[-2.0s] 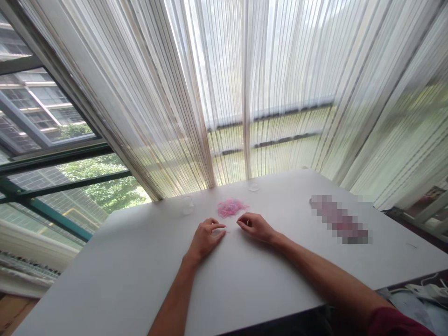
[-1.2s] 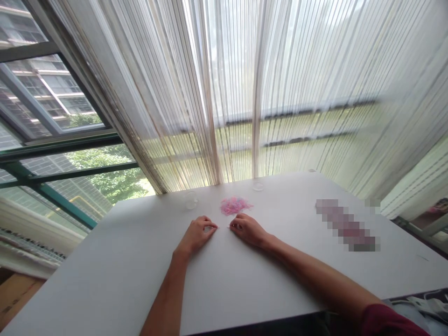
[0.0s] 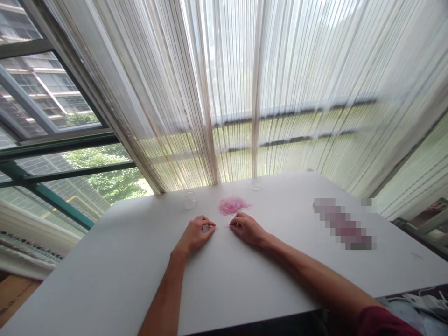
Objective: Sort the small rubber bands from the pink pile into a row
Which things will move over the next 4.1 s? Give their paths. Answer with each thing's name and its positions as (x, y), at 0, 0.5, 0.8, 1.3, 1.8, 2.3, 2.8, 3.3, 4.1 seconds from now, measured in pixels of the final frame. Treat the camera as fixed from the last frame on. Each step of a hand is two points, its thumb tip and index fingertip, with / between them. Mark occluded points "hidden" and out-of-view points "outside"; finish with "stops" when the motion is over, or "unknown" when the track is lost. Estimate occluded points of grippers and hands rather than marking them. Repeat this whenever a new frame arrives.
pale translucent rubber band: hidden hidden hidden hidden hidden hidden (236, 215) (208, 224) (211, 233)
left hand: (214, 228)/(216, 227) (212, 227)/(214, 226) (210, 226)/(213, 225) (209, 225)/(212, 224) (220, 221)/(221, 221) (237, 214)/(235, 217) (236, 214)/(235, 216) (208, 223)/(207, 224) (210, 234)/(211, 232)
right hand: (232, 227)/(230, 228) (232, 226)/(231, 228) (231, 227)/(230, 227) (240, 226)/(238, 228) (255, 222)/(252, 224) stops

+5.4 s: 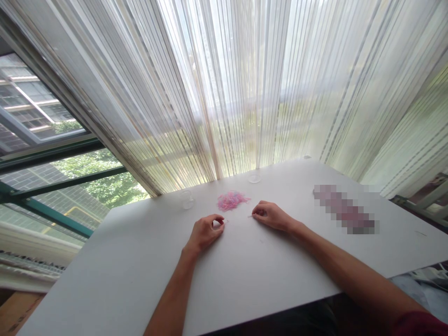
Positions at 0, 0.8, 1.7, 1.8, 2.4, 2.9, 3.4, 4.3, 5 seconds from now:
pale translucent rubber band: (225, 223) (228, 223) (212, 225) (213, 226) (214, 225) (212, 225) (204, 228) stops
left hand: (221, 226)/(224, 222) (225, 225)/(227, 221) (209, 227)/(211, 223) (212, 227)/(212, 223) (213, 226)/(213, 225) (211, 224)/(211, 224) (214, 205)/(216, 204) (217, 197)/(218, 198) (220, 194)/(222, 194)

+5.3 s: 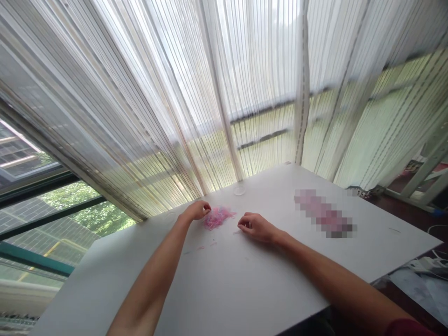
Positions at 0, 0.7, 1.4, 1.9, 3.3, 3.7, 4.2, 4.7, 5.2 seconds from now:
teal rubber band: hidden hidden (206, 208) (220, 214) (221, 222) (203, 217) (206, 232) (211, 242) (187, 250)
left hand: (209, 211)/(210, 212) (209, 209)/(211, 210) (206, 206)/(207, 208) (220, 214)/(221, 215) (223, 222)/(223, 222) (204, 216)/(204, 215) (207, 232)/(208, 223) (212, 244)/(213, 242) (187, 249)/(188, 248)
right hand: (241, 227)/(238, 230) (241, 227)/(239, 229) (241, 226)/(238, 229) (229, 218)/(227, 211) (225, 220)/(224, 220) (231, 217)/(229, 217) (225, 225)/(222, 226) (211, 242)/(213, 242) (228, 230)/(228, 232)

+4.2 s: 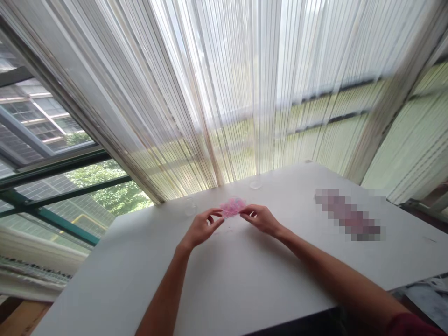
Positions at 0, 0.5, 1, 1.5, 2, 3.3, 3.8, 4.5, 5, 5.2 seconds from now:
teal rubber band: (223, 218) (228, 229) (203, 233) (204, 237) stops
left hand: (224, 219)/(224, 212) (228, 231)/(229, 229) (203, 232)/(203, 233) (203, 238)/(204, 237) (204, 238)/(204, 234) (204, 237)/(205, 237) (203, 236)/(204, 236) (212, 212)/(213, 210) (225, 202)/(229, 202) (224, 201)/(227, 199)
right hand: (241, 215)/(238, 215) (229, 228)/(230, 229) (244, 220)/(243, 222) (254, 226)/(253, 224) (255, 225)/(254, 226) (257, 223)/(255, 225) (256, 223)/(254, 225) (259, 206)/(257, 209) stops

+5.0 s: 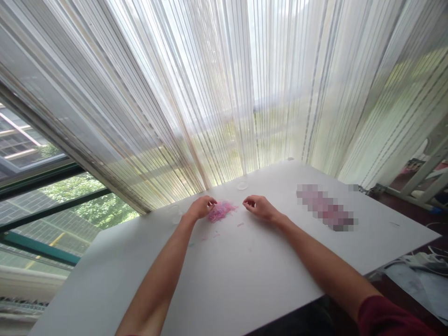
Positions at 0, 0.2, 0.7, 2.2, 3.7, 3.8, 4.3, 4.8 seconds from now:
left hand: (213, 206)/(217, 206) (211, 205)/(215, 203) (211, 205)/(213, 206) (220, 237)/(220, 235) (202, 235)/(203, 235) (192, 234)/(193, 235) (187, 245)/(188, 245) (190, 247)/(190, 247)
right hand: (245, 205)/(243, 207) (245, 204)/(243, 207) (245, 205)/(243, 207) (223, 236)/(222, 237) (223, 234)/(223, 236) stops

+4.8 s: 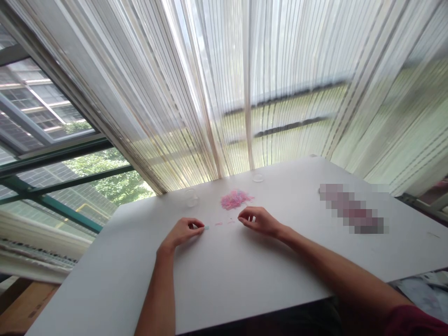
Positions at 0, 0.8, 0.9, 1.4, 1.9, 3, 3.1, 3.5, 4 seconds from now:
left hand: (205, 229)/(204, 229) (208, 229)/(208, 228) (208, 229)/(209, 227) (207, 228)/(208, 227) (207, 228)/(209, 227) (230, 206)/(230, 205) (234, 207)/(233, 205) (230, 202)/(231, 203) (224, 200)/(224, 200)
right hand: (241, 220)/(240, 223) (247, 211)/(246, 215) (249, 208)/(248, 211) (256, 207)/(256, 207) (259, 216)/(256, 217) (258, 202)/(255, 204) stops

